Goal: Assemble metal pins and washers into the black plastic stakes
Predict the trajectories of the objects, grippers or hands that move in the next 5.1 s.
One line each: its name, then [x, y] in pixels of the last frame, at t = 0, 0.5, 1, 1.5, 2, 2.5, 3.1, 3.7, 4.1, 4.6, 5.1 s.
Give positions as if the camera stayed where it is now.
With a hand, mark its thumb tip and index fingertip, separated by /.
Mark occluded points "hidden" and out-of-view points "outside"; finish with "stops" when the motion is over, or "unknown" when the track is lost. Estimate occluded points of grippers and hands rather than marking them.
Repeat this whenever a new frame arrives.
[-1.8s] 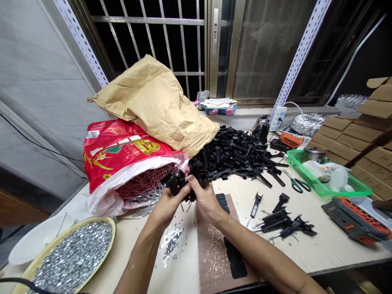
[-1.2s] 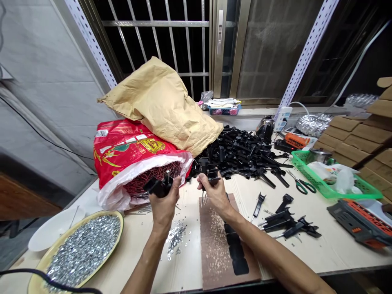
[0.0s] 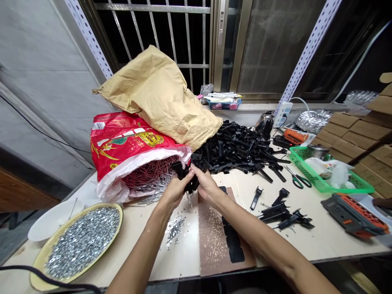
bunch of black plastic stakes: [181, 171] [199, 169] hidden hidden hidden hidden hidden hidden hidden hidden hidden
black plastic stake with metal pin: hidden hidden [232, 201] [232, 206] [215, 204] [208, 213] [215, 214] [222, 213] [229, 213] [248, 194] [247, 192]
left hand: [196, 173]/[195, 168] [201, 179]/[201, 163] [225, 189]/[231, 170] [172, 214]/[174, 205] [167, 221]/[170, 222] [173, 215]/[172, 214] [178, 215]/[178, 210] [191, 210]/[189, 206] [201, 206]/[199, 201] [217, 209]/[214, 200] [219, 218]/[217, 204]
right hand: [192, 164]/[192, 163] [215, 162]/[219, 161] [212, 180]/[210, 185] [218, 189]/[212, 189] [206, 207]/[201, 207] [186, 218]/[176, 214] [192, 216]/[189, 213] [199, 213]/[199, 211] [209, 209]/[206, 208] [232, 194]/[229, 194] [236, 196]/[236, 200]

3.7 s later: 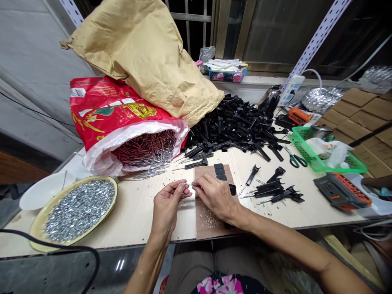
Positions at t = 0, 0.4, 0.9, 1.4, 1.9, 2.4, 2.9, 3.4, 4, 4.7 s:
black plastic stake with metal pin: [218, 188] [225, 187] [245, 171] [243, 169] [244, 184] [241, 170] [241, 172] [263, 177] hidden hidden
left hand: [186, 184]/[184, 181] [197, 181]/[194, 177] [213, 184]/[210, 176] [214, 192]/[212, 180] [213, 193]/[213, 180] [213, 193]/[212, 180] [213, 193]/[212, 180] [211, 194]/[211, 180] [163, 191]/[163, 187] [174, 185]/[173, 187]
right hand: [195, 187]/[195, 186] [204, 184]/[202, 183] [228, 171]/[226, 170] [232, 173]/[231, 176] [234, 180]/[231, 184] [230, 173]/[230, 177] [232, 175]/[229, 178] [252, 179]/[251, 180] [185, 167]/[184, 166] [191, 161]/[186, 161]

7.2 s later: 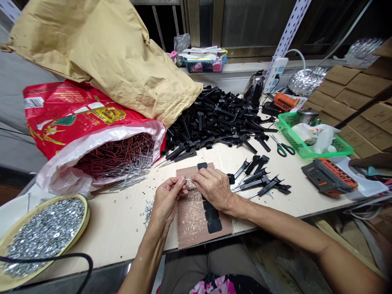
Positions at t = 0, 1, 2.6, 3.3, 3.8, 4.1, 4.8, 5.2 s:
black plastic stake with metal pin: [214, 180] [211, 182] [224, 166] hidden hidden hidden hidden hidden
black plastic stake with metal pin: hidden hidden hidden [243, 165] [226, 169] [226, 168] [229, 190] [226, 177]
left hand: [188, 180]/[184, 179] [192, 179]/[188, 180] [198, 191]/[197, 178] stops
right hand: [194, 180]/[197, 182] [197, 183]/[199, 183] [214, 170]/[214, 174] [240, 173]/[240, 175] [215, 169]/[215, 171] [215, 171]/[216, 174] [218, 184]/[217, 187] [217, 177]/[215, 181]

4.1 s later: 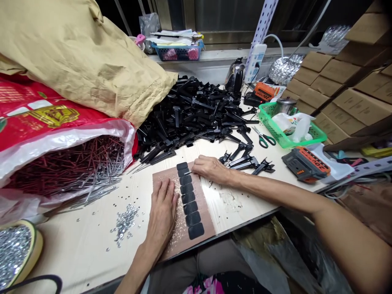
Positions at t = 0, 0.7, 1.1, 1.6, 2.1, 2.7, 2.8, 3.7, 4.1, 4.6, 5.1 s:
black plastic stake with metal pin: [207, 168] [210, 192] [207, 178] [214, 183] [220, 186] [216, 187] [215, 188] [210, 190] [210, 185] [209, 188] [206, 192]
left hand: [177, 195]/[174, 182] [178, 196]/[177, 182] [178, 196]/[177, 182] [180, 193]/[183, 185] [188, 191]/[189, 196] [179, 192]/[183, 191] [177, 192]/[181, 191] [174, 191]/[178, 186] [177, 187]/[179, 193] stops
right hand: [195, 174]/[197, 176] [198, 187]/[198, 190] [197, 180]/[196, 184] [199, 188]/[197, 188] [202, 190]/[201, 192] [191, 191]/[193, 189] [190, 191]/[192, 191] [186, 192]/[186, 191] [188, 187]/[191, 190] [184, 189]/[187, 190] [185, 194]/[185, 195]

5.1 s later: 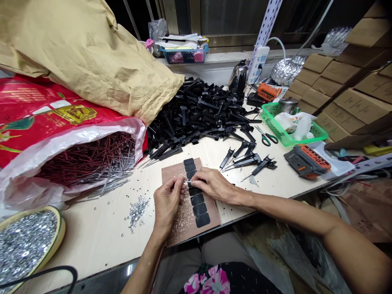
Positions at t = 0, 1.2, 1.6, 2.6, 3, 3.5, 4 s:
black plastic stake with metal pin: [212, 183] [216, 177] [215, 179] [210, 189] [207, 190] [200, 189] [203, 187]
left hand: [184, 179]/[186, 183] [186, 179]/[188, 179] [185, 177]/[187, 175] [136, 202]/[137, 197] [139, 200]/[142, 201] [165, 187]/[166, 186] [173, 184]/[173, 182]
right hand: [193, 184]/[193, 186] [194, 179]/[196, 179] [194, 176]/[196, 179] [194, 188]/[195, 193] [191, 189]/[190, 192] [180, 190]/[171, 185] [184, 186]/[177, 183]

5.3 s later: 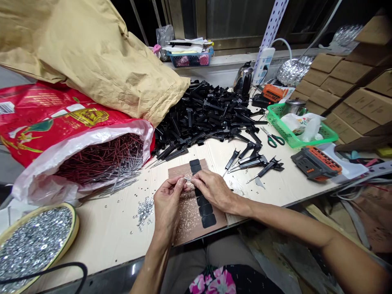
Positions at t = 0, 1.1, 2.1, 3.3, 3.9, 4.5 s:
black plastic stake with metal pin: [212, 186] [213, 185] [222, 199] [219, 184] [219, 178] [218, 166]
left hand: [185, 181]/[182, 177] [186, 179]/[185, 179] [186, 179]/[186, 179] [186, 189]/[184, 175] [191, 189]/[185, 174] [194, 185]/[184, 172]
right hand: [194, 181]/[195, 185] [193, 181]/[194, 183] [189, 182]/[192, 190] [208, 183]/[207, 186] [210, 181]/[210, 184] [211, 171]/[210, 175]

